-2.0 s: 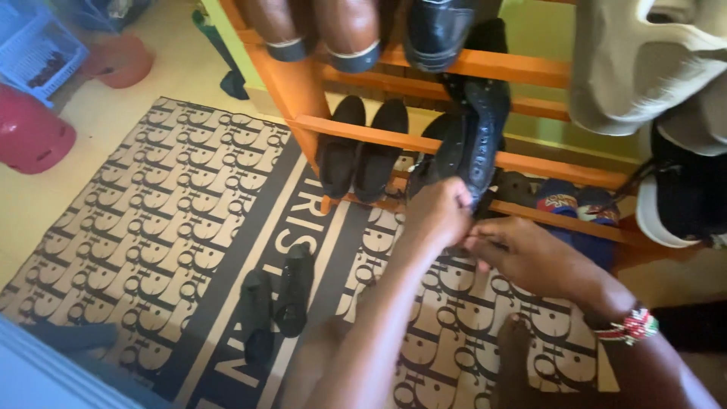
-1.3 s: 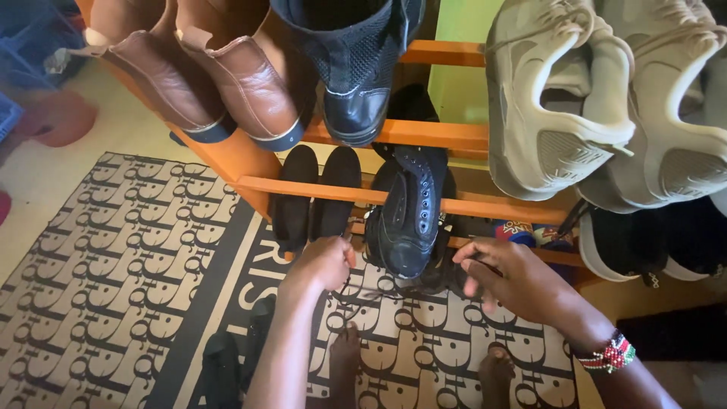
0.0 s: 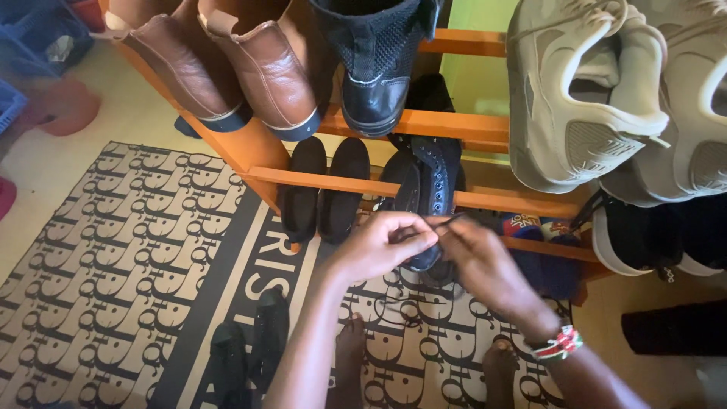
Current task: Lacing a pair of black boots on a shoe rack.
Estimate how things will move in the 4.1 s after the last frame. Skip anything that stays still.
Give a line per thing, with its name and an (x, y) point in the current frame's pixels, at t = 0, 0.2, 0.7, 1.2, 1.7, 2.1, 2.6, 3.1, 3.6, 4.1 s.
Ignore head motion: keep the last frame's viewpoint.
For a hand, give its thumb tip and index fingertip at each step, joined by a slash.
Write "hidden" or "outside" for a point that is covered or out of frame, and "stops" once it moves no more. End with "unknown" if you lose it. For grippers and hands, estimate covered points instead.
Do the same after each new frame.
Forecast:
black shoelace: (432, 233) (414, 247) (394, 285) (410, 310) (384, 273) (328, 287) (416, 275) (382, 268) (429, 237) (419, 244)
left hand: (431, 245)/(431, 251) (408, 241)/(409, 238) (356, 189)/(353, 220) (451, 268)/(457, 278) (396, 212)/(419, 234) (287, 182)/(298, 177) (413, 312)/(416, 319) (386, 210)/(391, 201) (410, 241)/(418, 239) (422, 236)/(421, 236)
right hand: (448, 235)/(430, 228) (453, 267)/(433, 241) (465, 224)/(450, 231) (452, 224)/(431, 225) (402, 304)/(390, 316) (416, 371)/(421, 382) (429, 224)/(401, 232) (382, 324)/(377, 343) (462, 201)/(442, 220) (435, 221)/(417, 221)

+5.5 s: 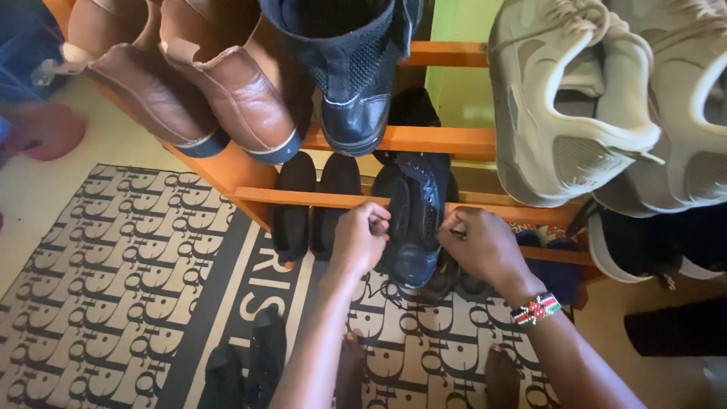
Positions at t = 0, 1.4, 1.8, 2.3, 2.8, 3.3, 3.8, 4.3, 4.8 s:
black lace-up boot: (417, 216) (417, 216) (413, 213) (412, 210) (417, 212) (417, 211) (415, 202) (409, 203) (414, 202)
black shoelace: (409, 298) (415, 294) (415, 293) (412, 292) (417, 294) (441, 232) (438, 223) (437, 226) (426, 226)
left hand: (380, 230)/(387, 219) (398, 223)/(392, 223) (390, 234)/(397, 228) (404, 236)/(400, 231) (398, 221)/(393, 208) (435, 250)/(417, 228) (431, 245)/(414, 239) (418, 261)/(416, 244) (413, 242)/(410, 238)
right hand: (441, 236)/(447, 235) (438, 233)/(443, 231) (429, 235)/(437, 230) (421, 245)/(431, 231) (429, 225)/(433, 227) (454, 217)/(457, 197) (447, 192)/(433, 187) (458, 194)/(444, 190) (434, 227)/(427, 214)

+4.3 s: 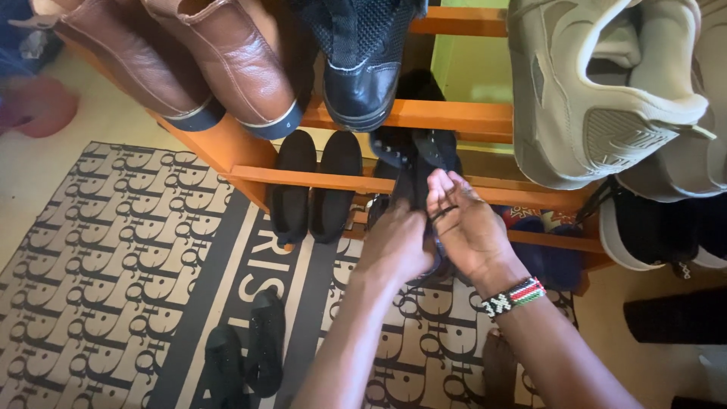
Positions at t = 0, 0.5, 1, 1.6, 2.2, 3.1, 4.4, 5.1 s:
black lace-up boot: (416, 187) (422, 187) (423, 192) (429, 198) (431, 200) (429, 199) (431, 198) (428, 178)
black shoelace: (443, 212) (432, 213) (440, 224) (458, 231) (452, 240) (446, 224) (441, 226) (426, 204)
left hand: (423, 248)/(420, 231) (418, 228)/(414, 224) (431, 237)/(427, 221) (411, 228)/(410, 219) (428, 225)/(409, 214) (437, 220)/(410, 213) (418, 231)/(417, 212) (426, 204)/(420, 200)
right hand: (466, 178)/(451, 174) (441, 214)/(434, 199) (450, 204)/(439, 201) (461, 231)/(461, 230) (460, 227)/(459, 229) (441, 233)/(453, 221) (446, 231)/(445, 225) (437, 202)/(437, 197)

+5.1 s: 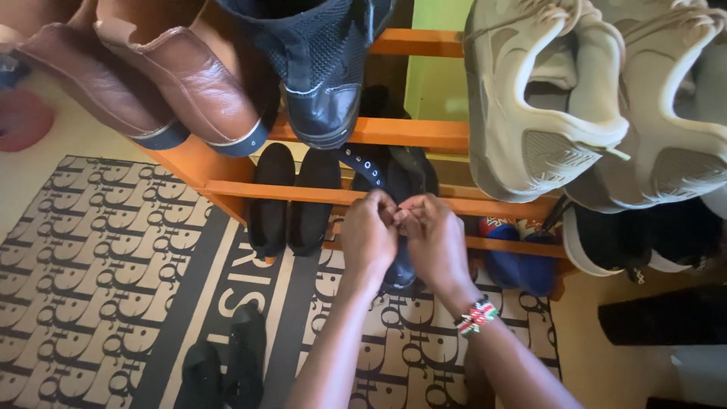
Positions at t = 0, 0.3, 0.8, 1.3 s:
black lace-up boot: (398, 191) (393, 227) (392, 230) (393, 224)
black shoelace: (396, 216) (393, 198) stops
left hand: (397, 215)/(392, 212) (392, 197)/(394, 194) (379, 199)/(394, 192) (390, 237)/(386, 201)
right hand: (405, 215)/(405, 209) (393, 208)/(394, 210) (396, 204)/(399, 200) (398, 202)/(392, 199)

